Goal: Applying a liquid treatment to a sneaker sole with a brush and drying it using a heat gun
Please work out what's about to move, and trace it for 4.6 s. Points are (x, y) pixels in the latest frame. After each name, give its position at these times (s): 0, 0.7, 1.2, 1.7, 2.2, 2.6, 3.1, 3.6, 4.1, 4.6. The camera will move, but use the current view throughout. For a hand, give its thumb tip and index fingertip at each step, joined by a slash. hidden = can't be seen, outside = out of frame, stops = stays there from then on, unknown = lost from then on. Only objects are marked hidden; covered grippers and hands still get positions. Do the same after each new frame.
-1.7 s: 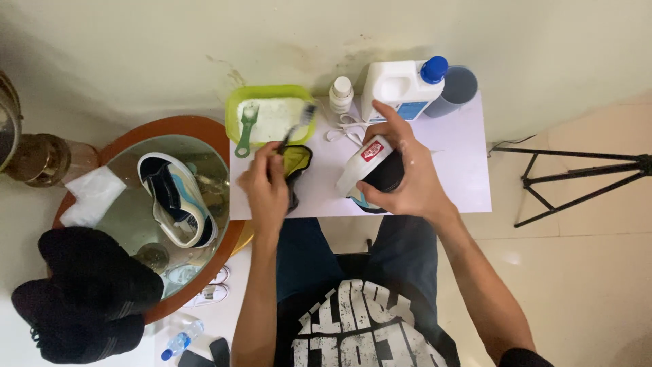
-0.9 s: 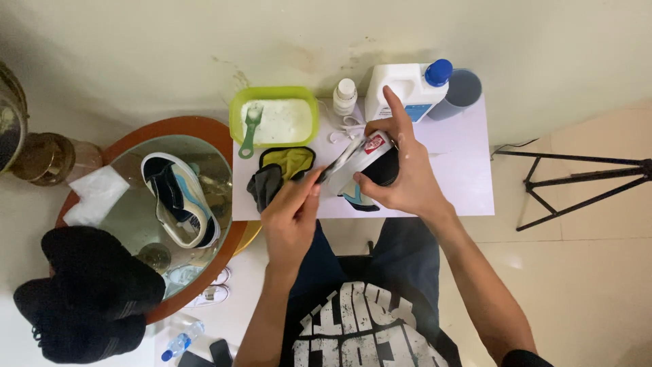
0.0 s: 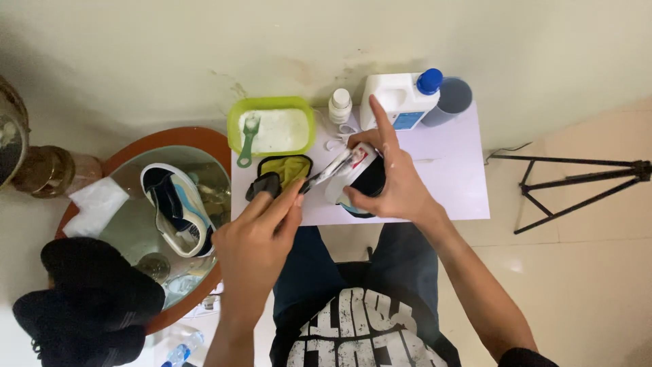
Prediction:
black and white toothbrush: (324, 174) (322, 176) (330, 187) (334, 186) (334, 183) (330, 171) (328, 169) (326, 163) (333, 159) (333, 165)
left hand: (297, 196)/(301, 180) (296, 198)/(306, 184) (308, 208)/(313, 196) (314, 202)/(321, 190) (316, 200)/(320, 188) (313, 194)/(314, 178) (316, 189)/(314, 173) (312, 181)/(312, 165) (318, 175)/(318, 160) (312, 182)/(317, 168)
right hand: (349, 190)/(376, 99) (344, 195)/(374, 98) (349, 186)/(391, 93) (344, 187)/(390, 95) (343, 189)/(390, 97) (347, 184)/(397, 94) (347, 181)/(395, 89) (369, 158)/(374, 104) (369, 165)/(373, 93) (373, 163)/(382, 90)

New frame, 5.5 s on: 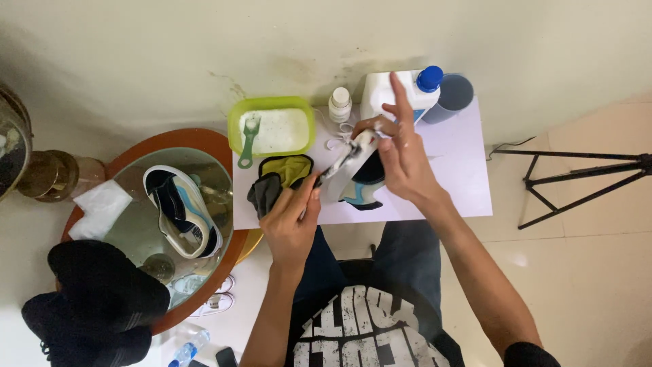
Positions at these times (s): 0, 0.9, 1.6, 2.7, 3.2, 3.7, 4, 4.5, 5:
black and blue sneaker with white sole: (360, 171) (353, 177) (346, 177) (338, 183) (350, 192) (338, 177) (343, 175) stops
black and white toothbrush: (332, 170) (306, 176) (300, 174) (318, 179) (349, 200) (324, 181) (315, 187) (327, 195) (316, 187)
left hand: (314, 188)/(317, 174) (293, 192)/(297, 184) (281, 177)/(285, 186) (304, 138)/(294, 163) (267, 154)/(283, 172) (298, 153)/(286, 160) (287, 152)/(275, 183) (295, 159)/(285, 194) (288, 162)/(283, 189)
right hand: (384, 144)/(396, 75) (356, 145)/(369, 84) (351, 129)/(325, 99) (321, 145)/(296, 110) (322, 143)/(298, 99) (329, 128)/(312, 91) (341, 125)/(323, 80) (346, 126)/(334, 81) (348, 122)/(341, 77)

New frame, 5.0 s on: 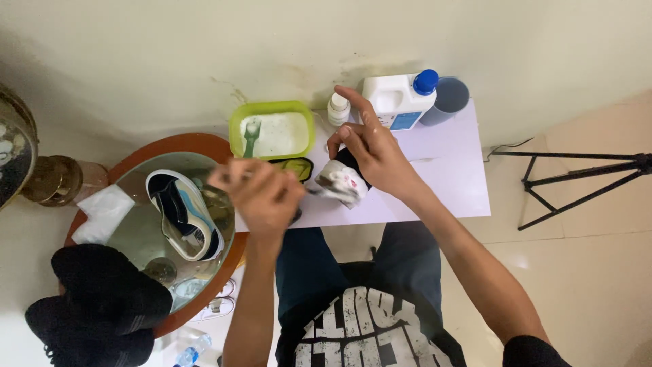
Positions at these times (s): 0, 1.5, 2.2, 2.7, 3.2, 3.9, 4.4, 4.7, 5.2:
black and blue sneaker with white sole: (344, 177) (350, 180) (347, 179) (341, 181) (339, 183) (337, 192) (347, 199) stops
black and white toothbrush: (316, 192) (346, 202) (342, 204) (320, 181) (320, 173) (313, 173) (318, 177) (321, 183) (323, 207)
left hand: (289, 168)/(283, 194) (326, 156)/(311, 172) (321, 161)/(300, 183) (302, 141)/(285, 164) (316, 140)/(295, 161) (303, 134)/(280, 164) (309, 155)/(296, 175) (315, 158)/(298, 186) (307, 175)/(292, 201)
right hand: (347, 128)/(340, 85) (347, 130)/(336, 89) (344, 129)/(336, 88) (344, 135)/(338, 92) (338, 141)/(333, 95) (339, 148)/(334, 101) (352, 158)/(350, 112) stops

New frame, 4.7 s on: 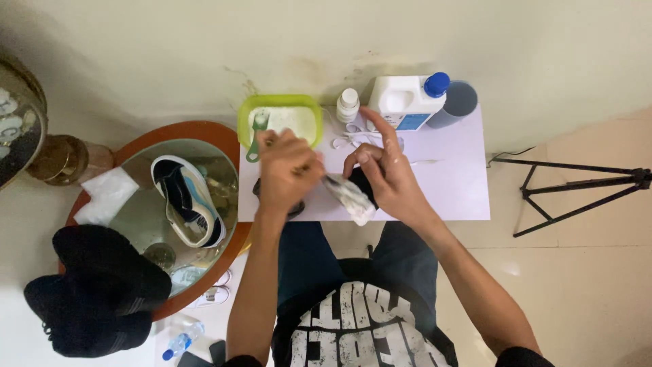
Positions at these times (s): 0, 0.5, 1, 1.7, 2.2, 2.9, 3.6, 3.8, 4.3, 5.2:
black and white toothbrush: (329, 178) (329, 202) (312, 184) (320, 186) (329, 193) (335, 197) (339, 203) (358, 216) (333, 191) (347, 202)
left hand: (325, 153)/(306, 180) (316, 170)/(299, 194) (304, 154)/(291, 181) (310, 152)/(292, 175) (323, 160)/(302, 180) (336, 163)/(316, 181) (323, 162)/(309, 189) (342, 174)/(328, 192) (324, 158)/(309, 180) (336, 170)/(319, 190)
right hand: (361, 158)/(363, 110) (363, 156)/(365, 108) (365, 154)/(370, 108) (367, 152)/(371, 105) (364, 153)/(368, 108) (363, 152)/(365, 107) (366, 148)/(367, 106) (367, 146)/(367, 103) stops

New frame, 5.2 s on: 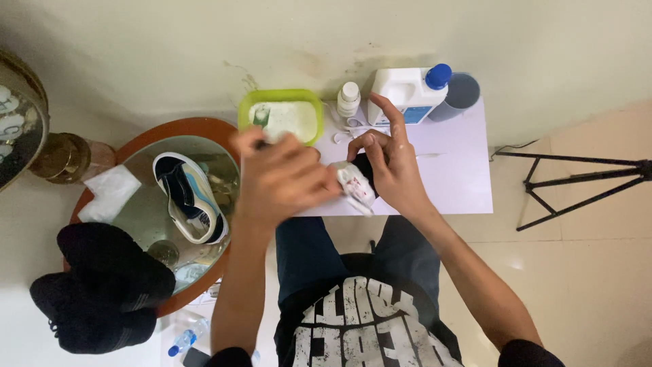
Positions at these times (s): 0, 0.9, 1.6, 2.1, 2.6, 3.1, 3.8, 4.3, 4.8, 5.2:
black and blue sneaker with white sole: (357, 181) (352, 195) (353, 197) (355, 199) stops
black and white toothbrush: (347, 198) (329, 188) (319, 191) (323, 192) (326, 186) (329, 189) (327, 196) (323, 187) (325, 190) (338, 202)
left hand: (336, 166)/(320, 186) (318, 153)/(298, 177) (312, 163)/(292, 189) (310, 162)/(294, 186) (314, 157)/(298, 182) (318, 158)/(301, 183) (312, 164)/(300, 190) (309, 160)/(299, 187) (309, 158)/(299, 186) (324, 167)/(309, 188)
right hand: (369, 138)/(372, 97) (363, 152)/(368, 107) (365, 158)/(368, 113) (366, 156)/(371, 113) (364, 161)/(369, 116) (363, 163)/(371, 119) (369, 159)/(376, 118) (371, 160)/(378, 120) (370, 158)/(377, 121) (365, 161)/(375, 122)

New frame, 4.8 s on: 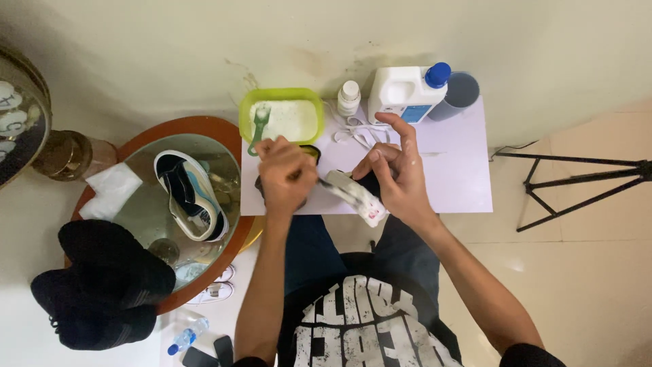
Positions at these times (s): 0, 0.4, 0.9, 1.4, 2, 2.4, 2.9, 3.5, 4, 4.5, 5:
black and white toothbrush: (326, 186) (339, 198) (326, 172) (329, 184) (322, 174) (329, 177) (323, 188) (329, 179) (324, 182) (340, 189) (336, 194)
left hand: (310, 154)/(300, 182) (325, 163)/(310, 185) (312, 146)/(299, 177) (320, 153)/(304, 182) (306, 147)/(296, 181) (312, 149)/(299, 183) (313, 151)/(298, 183) (316, 150)/(301, 179) (317, 153)/(299, 181) (333, 157)/(314, 177) (328, 159)/(308, 185)

